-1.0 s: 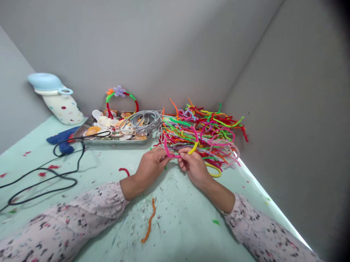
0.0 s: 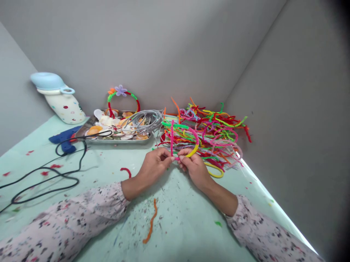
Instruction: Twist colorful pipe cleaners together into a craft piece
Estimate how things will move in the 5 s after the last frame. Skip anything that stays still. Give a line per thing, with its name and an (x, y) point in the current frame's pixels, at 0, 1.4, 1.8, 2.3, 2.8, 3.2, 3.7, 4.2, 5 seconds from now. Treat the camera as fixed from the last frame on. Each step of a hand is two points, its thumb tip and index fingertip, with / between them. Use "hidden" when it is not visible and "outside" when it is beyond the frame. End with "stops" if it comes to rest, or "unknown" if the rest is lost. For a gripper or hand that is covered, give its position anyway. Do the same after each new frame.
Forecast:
headband wrapped in pink, yellow and green pipe cleaners: (194, 150) (195, 153) (196, 150) (198, 148) (199, 147) (198, 148) (199, 147) stops
left hand: (174, 158)/(172, 161) (171, 156)/(170, 160) (173, 156)/(173, 156) (174, 162)/(177, 147) (173, 159)/(177, 158) (173, 157)/(178, 156) (174, 158)/(178, 155) (174, 157)/(176, 154) (174, 158)/(177, 149)
right hand: (180, 156)/(179, 154) (179, 157)/(178, 157) (180, 154)/(180, 153) (182, 152)/(181, 151) (184, 153)/(183, 150) (183, 153)/(182, 152) (183, 153)/(182, 152) (184, 153)/(183, 152) (186, 152)/(186, 150)

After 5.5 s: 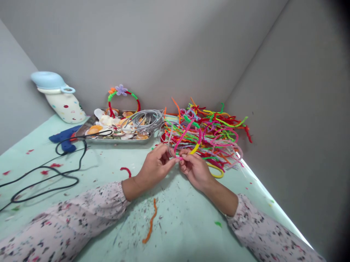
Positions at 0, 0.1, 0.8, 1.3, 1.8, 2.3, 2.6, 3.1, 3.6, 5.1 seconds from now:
headband wrapped in pink, yellow and green pipe cleaners: (196, 148) (196, 148) (200, 149) (199, 147) (200, 148) (200, 150) (200, 150) (199, 150) (199, 151) (199, 155)
left hand: (178, 159)/(174, 157) (179, 159)/(176, 159) (178, 159)/(178, 156) (179, 161)/(181, 145) (178, 161)/(183, 150) (178, 160)/(180, 156) (178, 160)/(178, 155) (177, 157)/(176, 156) stops

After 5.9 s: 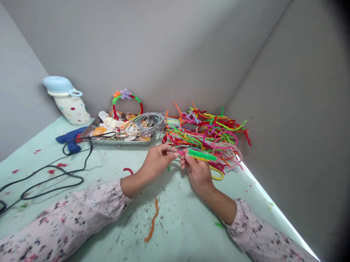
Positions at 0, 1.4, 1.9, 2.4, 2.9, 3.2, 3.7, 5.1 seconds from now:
headband wrapped in pink, yellow and green pipe cleaners: (200, 157) (198, 149) (198, 149) (198, 149) (199, 150) stops
left hand: (180, 154)/(178, 154) (175, 156)/(179, 155) (176, 158)/(178, 159) (177, 158)/(178, 159) (179, 157)/(177, 160) (178, 156)/(178, 158) (175, 155)/(173, 161) (175, 160)/(175, 150)

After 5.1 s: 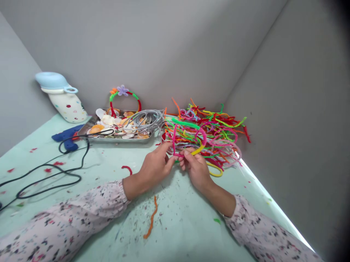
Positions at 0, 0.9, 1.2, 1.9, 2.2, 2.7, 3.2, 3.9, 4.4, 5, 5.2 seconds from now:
headband wrapped in pink, yellow and green pipe cleaners: (199, 149) (200, 148) (200, 148) (201, 150) (206, 150) (202, 152) (199, 155) (199, 153) stops
left hand: (174, 157)/(174, 147) (173, 158)/(179, 154) (173, 157)/(179, 152) (174, 156)/(177, 154) (175, 156)/(175, 154) (177, 158)/(181, 155) (173, 153)/(177, 151) (174, 154)/(174, 151) (175, 154)/(175, 153) (174, 155)/(174, 156) (175, 154)/(173, 157)
right hand: (185, 150)/(181, 154) (186, 149)/(183, 153) (185, 150)/(183, 153) (187, 151)/(182, 154) (192, 147)/(189, 150) (187, 151)/(183, 154) (182, 151)/(180, 158) (183, 151)/(178, 161) stops

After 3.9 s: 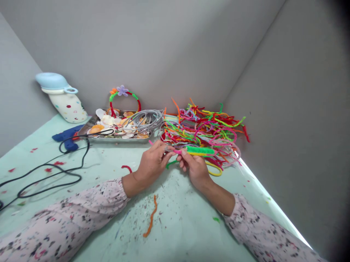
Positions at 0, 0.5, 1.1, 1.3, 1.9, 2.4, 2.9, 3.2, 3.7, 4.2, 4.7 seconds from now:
left hand: (173, 153)/(174, 151) (174, 153)/(174, 152) (174, 154)/(173, 155) (174, 154)/(172, 156) (175, 153)/(172, 158) (176, 153)/(170, 159) (175, 155)/(172, 161) (175, 154)/(173, 160) (172, 152)/(173, 156) (175, 153)/(176, 154) (176, 154)/(178, 155)
right hand: (183, 151)/(178, 160) (183, 150)/(178, 161) (183, 151)/(178, 162) (182, 151)/(178, 161) (181, 152)/(178, 161) (180, 152)/(178, 162) (180, 153)/(178, 162) (180, 153)/(177, 160) (184, 150)/(183, 151) stops

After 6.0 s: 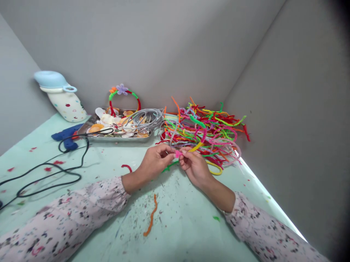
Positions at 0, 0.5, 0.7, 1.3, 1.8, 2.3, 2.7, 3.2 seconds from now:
headband wrapped in pink, yellow and green pipe cleaners: (197, 146) (197, 147) (197, 147) (197, 148) (196, 151) stops
left hand: (177, 155)/(177, 156) (176, 154)/(177, 157) (176, 154)/(176, 156) (177, 154)/(175, 154) (175, 153)/(173, 154) (171, 154)/(171, 155) (174, 150)/(171, 157) (170, 151)/(168, 158)

